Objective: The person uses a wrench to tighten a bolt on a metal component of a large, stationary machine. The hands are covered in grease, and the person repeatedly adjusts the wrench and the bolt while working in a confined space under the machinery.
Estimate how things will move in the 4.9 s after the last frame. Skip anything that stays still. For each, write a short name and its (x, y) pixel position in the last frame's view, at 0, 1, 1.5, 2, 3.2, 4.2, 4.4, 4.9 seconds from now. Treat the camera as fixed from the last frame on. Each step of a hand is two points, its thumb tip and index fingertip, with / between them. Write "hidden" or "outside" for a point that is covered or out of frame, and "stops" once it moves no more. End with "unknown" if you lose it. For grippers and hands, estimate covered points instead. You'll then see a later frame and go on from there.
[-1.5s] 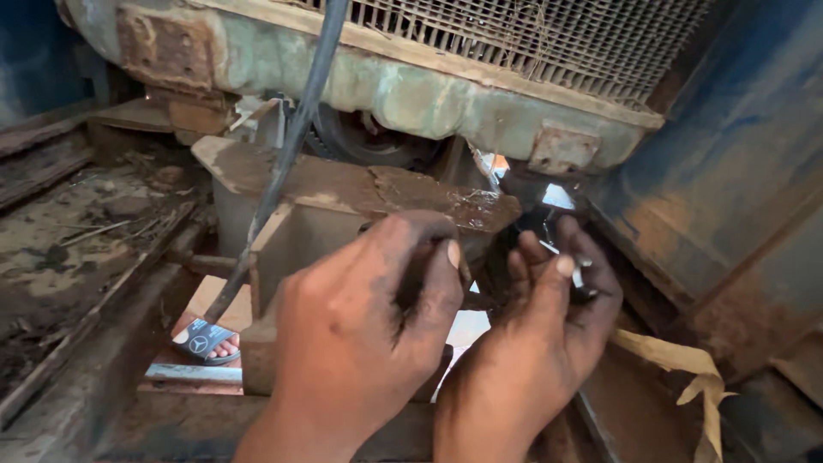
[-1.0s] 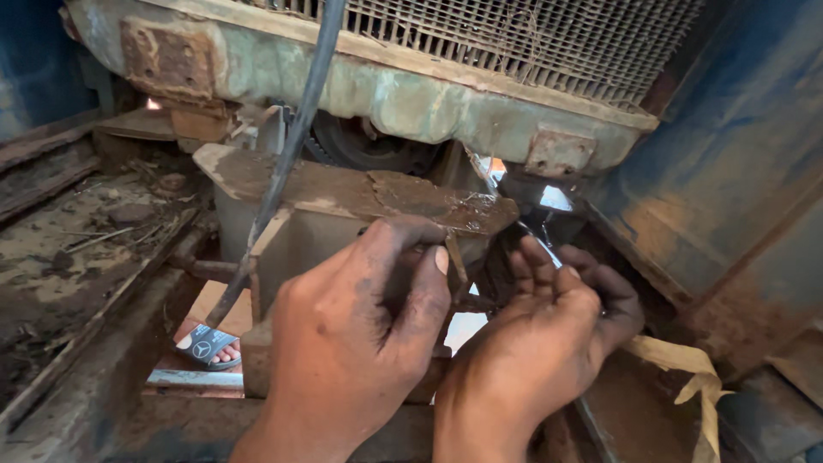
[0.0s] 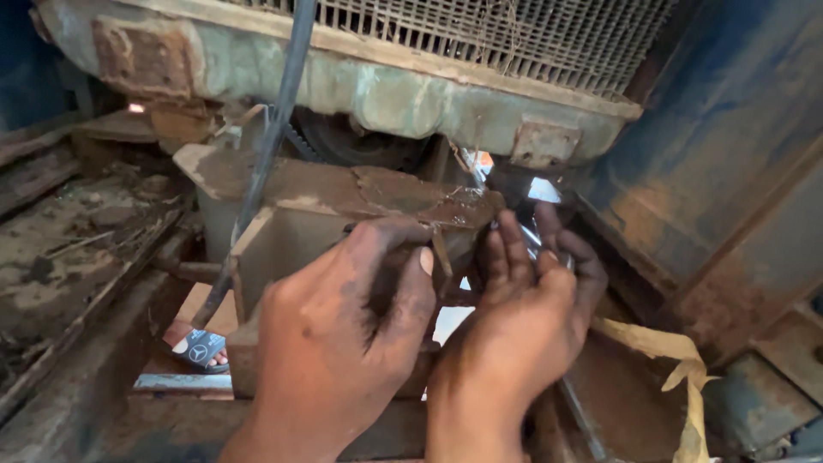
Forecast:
silver open-end wrench: (536, 244) (551, 266) (566, 256) (566, 254) (534, 244) (540, 236) (529, 237) (502, 240)
left hand: (425, 263)/(414, 233) (424, 269)/(412, 235) (426, 268)/(416, 253) (430, 264)/(419, 251) (434, 269)/(423, 257) (429, 272)/(419, 249) (426, 271)/(417, 248) (435, 277)/(422, 245)
right hand: (553, 259)/(566, 234) (611, 290)/(601, 263) (650, 291)/(625, 250) (649, 270)/(630, 237) (563, 273)/(583, 263) (562, 231)/(565, 213) (485, 226)/(479, 197) (491, 225)/(510, 221)

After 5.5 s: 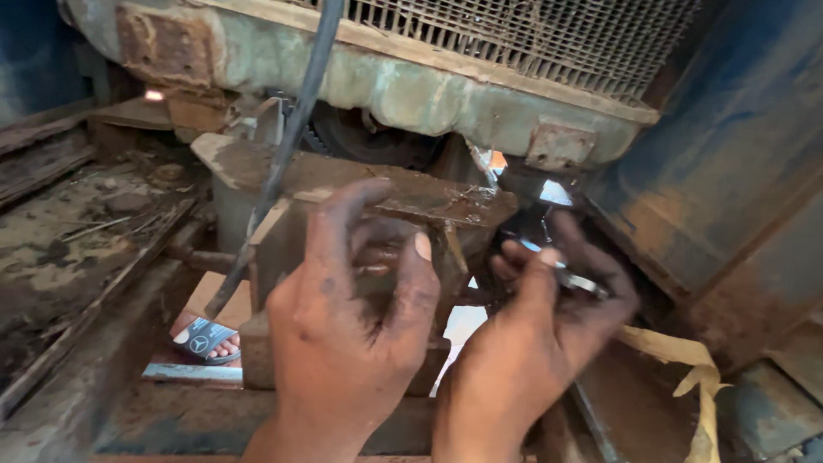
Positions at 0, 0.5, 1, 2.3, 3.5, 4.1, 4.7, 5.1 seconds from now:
silver open-end wrench: (553, 264) (569, 260) (572, 249) (588, 247) (588, 261) (527, 294) (564, 357) (544, 357)
left hand: (417, 247)/(374, 183) (423, 252)/(389, 194) (431, 254)/(406, 206) (428, 257)/(407, 218) (425, 262)/(409, 231) (501, 347)/(525, 255) (547, 424)/(584, 368) (523, 413)/(548, 365)
right hand: (551, 259)/(583, 251) (622, 270)/(639, 265) (615, 264)/(623, 240) (662, 263)/(639, 234) (644, 266)/(623, 255) (592, 276)/(567, 279) (605, 415)/(578, 423) (605, 429)/(578, 416)

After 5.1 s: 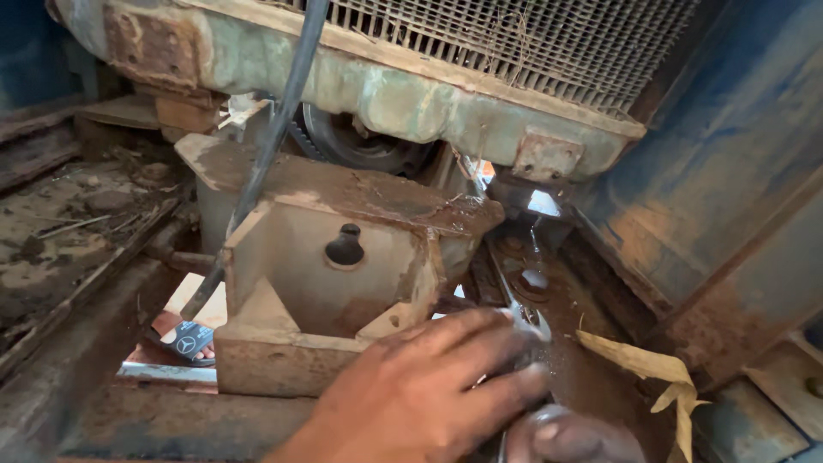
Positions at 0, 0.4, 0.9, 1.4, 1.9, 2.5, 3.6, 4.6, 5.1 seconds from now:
silver open-end wrench: (530, 367) (532, 359) (550, 288) (545, 268) (542, 270) (565, 261) (514, 257) (508, 283) (549, 305)
left hand: (506, 423)/(532, 376) (522, 415)/(564, 370) (621, 348)/(566, 275) (594, 307)/(569, 276) (586, 328)/(574, 291) (631, 303)/(616, 282) (533, 270)/(534, 270) (527, 306)/(495, 266) (561, 341)/(559, 307)
right hand: (589, 441)/(564, 427) (620, 443)/(596, 410) (604, 438)/(594, 385) (539, 441)/(568, 364) (663, 326)/(731, 293) (715, 382)/(739, 336) (627, 376)/(658, 326) (381, 431)/(386, 397) (403, 433)/(411, 404)

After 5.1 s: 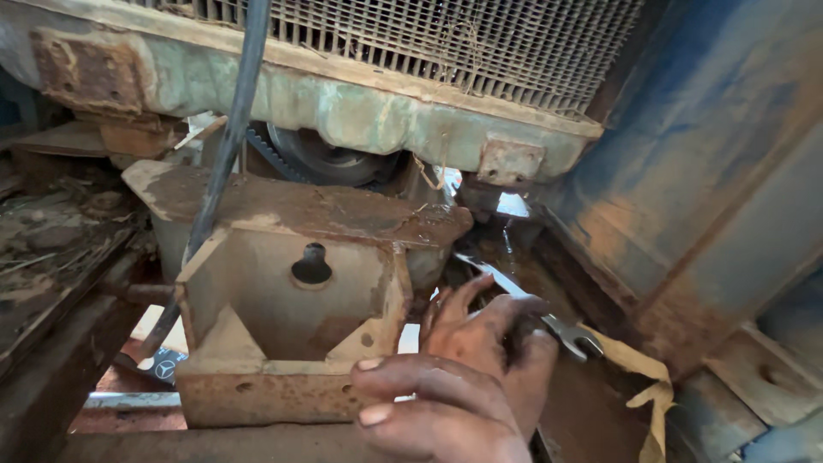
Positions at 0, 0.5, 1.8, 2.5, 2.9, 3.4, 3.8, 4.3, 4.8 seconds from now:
silver open-end wrench: (525, 301) (527, 299) (510, 284) (510, 273) (530, 269) (525, 268) (516, 268) (518, 271) (498, 271)
left hand: (538, 335)/(534, 301) (553, 361)/(568, 302) (527, 337)/(541, 255) (555, 322)/(530, 246) (607, 332)/(545, 274) (579, 321)/(545, 266) (579, 313)/(551, 265) (575, 313)/(566, 305) (527, 322)/(513, 282)
right hand: (381, 445)/(388, 416) outside/(347, 439) (563, 315)/(603, 277) (572, 350)/(635, 309) (592, 375)/(662, 324) (582, 398)/(619, 332) (622, 370)/(620, 337) (577, 359)/(648, 312) (592, 333)/(610, 293)

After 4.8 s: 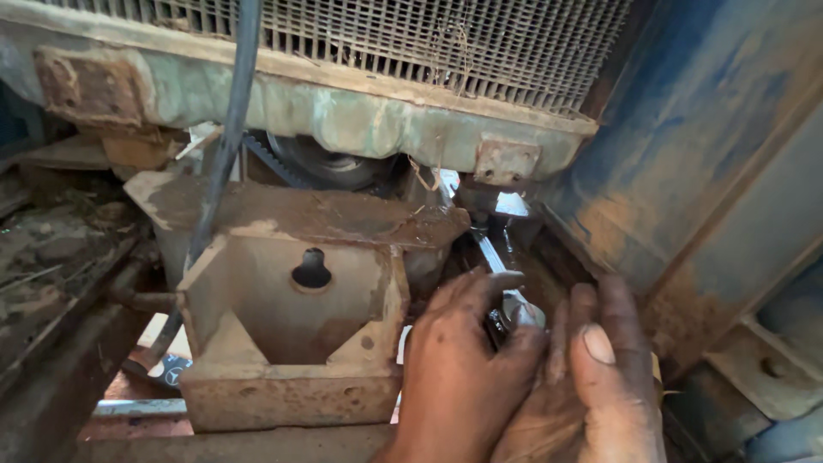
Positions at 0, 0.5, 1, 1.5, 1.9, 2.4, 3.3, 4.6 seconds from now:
silver open-end wrench: (499, 270) (522, 265) (512, 261) (496, 263) (459, 264) (469, 261) (457, 268) (511, 276)
left hand: (529, 321)/(514, 281) (575, 320)/(564, 282) (555, 299)/(544, 282) (507, 289)/(516, 280) (464, 268)/(484, 266) (493, 280)/(470, 260) (478, 276)/(470, 264) (561, 313)/(542, 276)
right hand: (595, 330)/(614, 290) (636, 343)/(661, 292) (624, 350)/(635, 291) (657, 354)/(671, 294) (652, 371)/(682, 311) (605, 383)/(617, 326) (574, 378)/(577, 312) (743, 420)/(701, 387)

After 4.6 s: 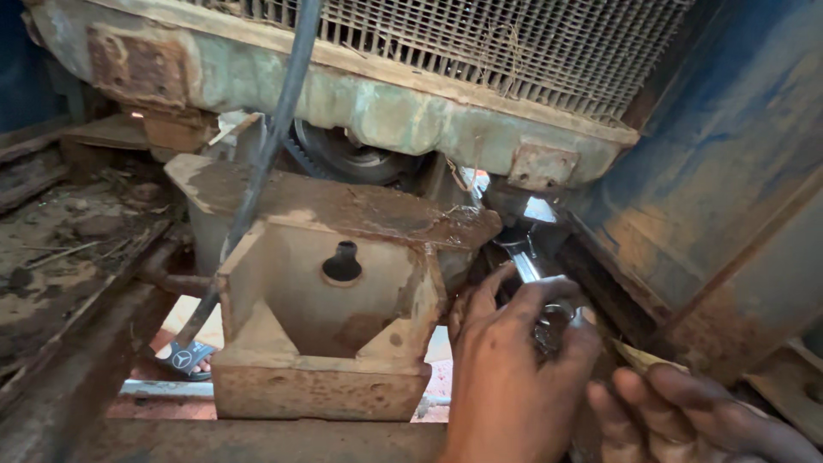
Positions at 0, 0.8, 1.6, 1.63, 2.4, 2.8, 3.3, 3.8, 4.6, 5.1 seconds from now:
silver open-end wrench: (534, 283) (542, 281) (553, 275) (554, 277) (546, 280) (532, 285) (543, 285) (543, 287) (551, 281) (554, 269)
left hand: (584, 324)/(565, 285) (588, 331)/(561, 308) (610, 313)/(574, 306) (611, 314)/(574, 307) (616, 322)/(588, 302) (590, 331)/(567, 305) (609, 340)/(594, 317) (609, 347)/(586, 325) (630, 342)/(575, 311) (617, 320)/(585, 292)
right hand: (765, 445)/(722, 409) (758, 447)/(726, 429) (754, 437)/(727, 429) (751, 436)/(722, 429) (731, 437)/(692, 417) (724, 442)/(686, 424) (717, 430)/(668, 406) (706, 418)/(643, 397) (691, 427)/(619, 411) (706, 429)/(627, 417)

